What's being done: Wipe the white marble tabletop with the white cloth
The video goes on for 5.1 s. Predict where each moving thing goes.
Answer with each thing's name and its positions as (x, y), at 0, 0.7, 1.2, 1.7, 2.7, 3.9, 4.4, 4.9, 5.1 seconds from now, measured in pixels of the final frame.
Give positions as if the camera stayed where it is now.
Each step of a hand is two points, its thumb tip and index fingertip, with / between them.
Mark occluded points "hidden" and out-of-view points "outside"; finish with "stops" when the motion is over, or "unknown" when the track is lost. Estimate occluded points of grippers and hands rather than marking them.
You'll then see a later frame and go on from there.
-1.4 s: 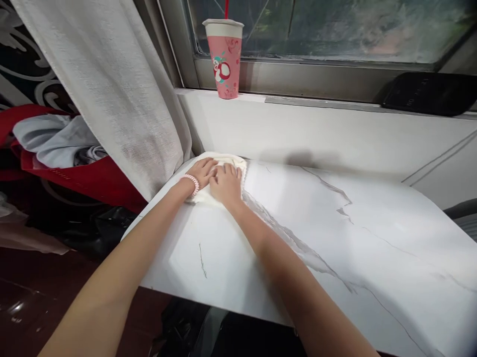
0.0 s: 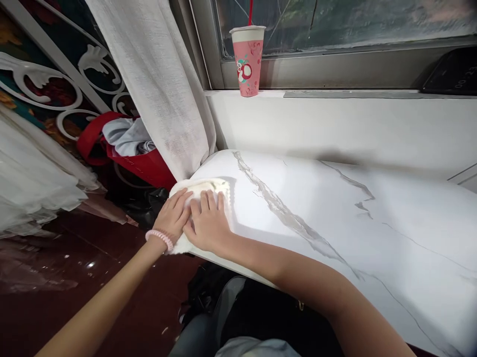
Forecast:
white cloth: (198, 211) (208, 189) (237, 159) (238, 169) (234, 206) (283, 211) (314, 272) (329, 182) (326, 174)
left hand: (188, 206)/(193, 194) (206, 184)/(208, 175) (232, 152)/(234, 147) (234, 163)/(237, 157) (230, 200)/(228, 186) (281, 206)/(285, 191) (325, 292)/(332, 248) (331, 183)/(335, 170) (330, 172)/(331, 161)
right hand: (187, 220)/(194, 199) (207, 193)/(210, 181) (231, 158)/(233, 153) (235, 173)/(237, 165) (237, 214)/(232, 197) (287, 226)/(280, 206) (335, 291)/(312, 251) (334, 184)/(327, 174) (332, 172)/(325, 164)

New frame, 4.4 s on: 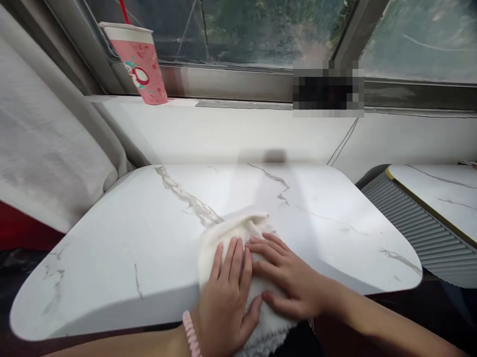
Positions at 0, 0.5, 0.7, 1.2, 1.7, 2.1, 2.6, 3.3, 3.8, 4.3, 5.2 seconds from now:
white cloth: (246, 283) (257, 184) (254, 177) (268, 209) (324, 264) (325, 259) (308, 208) (294, 179) (302, 184) (360, 229) (334, 182)
left hand: (261, 296)/(259, 250) (258, 184)/(260, 172) (257, 174)/(257, 164) (276, 213)/(273, 192) (344, 298)/(327, 233) (351, 293)/(341, 228) (322, 222)/(321, 193) (306, 179)/(301, 166) (318, 191)/(306, 173) (385, 248)/(357, 210) (346, 186)/(337, 170)
right hand: (264, 294)/(240, 262) (260, 185)/(254, 176) (258, 174)/(252, 168) (275, 213)/(266, 196) (332, 250)/(318, 227) (320, 252)/(308, 226) (307, 196)/(299, 189) (299, 165)/(292, 162) (309, 177)/(300, 171) (366, 220)/(352, 207) (340, 175)/(331, 169)

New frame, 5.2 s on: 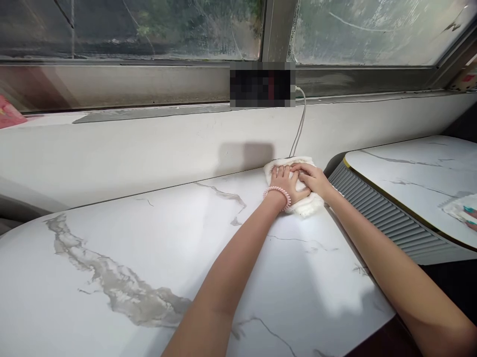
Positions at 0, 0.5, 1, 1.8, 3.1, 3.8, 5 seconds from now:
white cloth: (295, 185) (320, 223) (293, 282) (249, 201) (241, 276) (192, 313) (171, 220)
left hand: (307, 189)/(297, 171) (340, 234)/(319, 199) (323, 299)/(294, 242) (260, 208)/(254, 184) (263, 284)/(246, 237) (217, 315)/(205, 259) (175, 230)/(171, 198)
right hand: (300, 177)/(290, 172) (327, 213)/(312, 203) (302, 266)/(283, 251) (253, 191)/(246, 188) (248, 261)/(228, 249) (198, 293)/(180, 277) (165, 211)/(160, 207)

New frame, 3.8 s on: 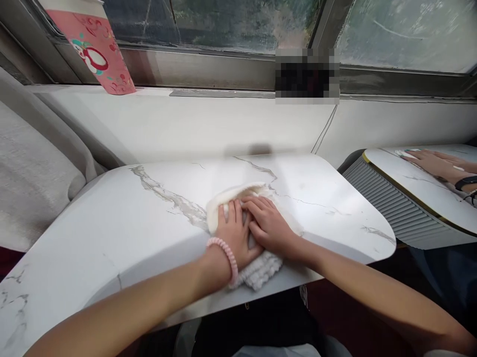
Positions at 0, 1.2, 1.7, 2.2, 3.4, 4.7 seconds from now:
white cloth: (244, 234) (219, 180) (220, 248) (201, 281) (172, 198) (150, 187)
left hand: (260, 239)/(248, 207) (222, 187)/(217, 165) (223, 268)/(226, 217) unknown
right hand: (252, 219)/(238, 210) (218, 171)/(212, 169) (220, 240)/(212, 224) (193, 296)/(189, 241) (162, 198)/(171, 181) (133, 182)/(149, 170)

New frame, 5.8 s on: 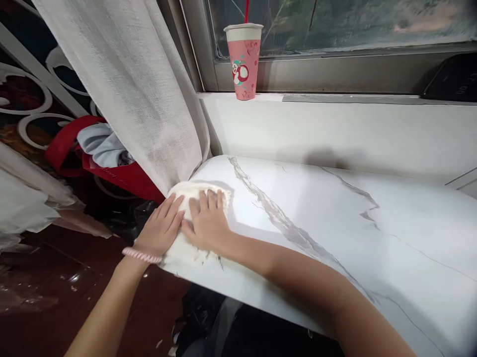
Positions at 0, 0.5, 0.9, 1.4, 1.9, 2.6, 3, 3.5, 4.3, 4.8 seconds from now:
white cloth: (195, 220) (206, 231) (251, 175) (258, 192) (259, 270) (284, 181) (288, 185) (290, 241) (322, 216) (321, 184)
right hand: (183, 220)/(193, 198) (206, 230)/(202, 212) (251, 171)/(250, 162) (256, 187)/(255, 176) (261, 260)/(253, 232) (289, 177)/(284, 166) (293, 181)/(287, 170) (299, 236)/(287, 216) (328, 211)/(317, 194) (328, 178)/(319, 168)

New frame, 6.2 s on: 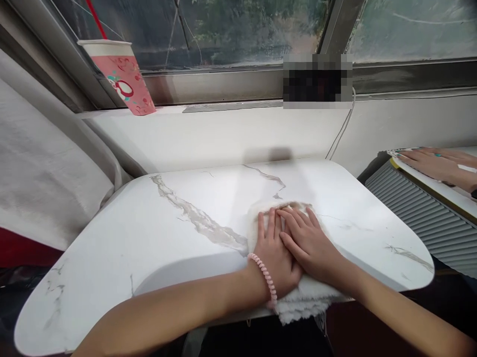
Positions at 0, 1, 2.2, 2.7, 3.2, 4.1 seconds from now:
white cloth: (292, 260) (287, 185) (359, 260) (335, 184) (332, 179) (387, 251)
left hand: (306, 254)/(300, 215) (295, 180)/(288, 168) (380, 259)/(358, 226) (347, 180)/(334, 168) (345, 176)/(332, 164) (407, 252)/(385, 221)
right hand: (281, 231)/(274, 213) (291, 168)/(283, 170) (362, 227)/(345, 221) (338, 165)/(329, 167) (335, 163)/(326, 164) (388, 221)/(371, 216)

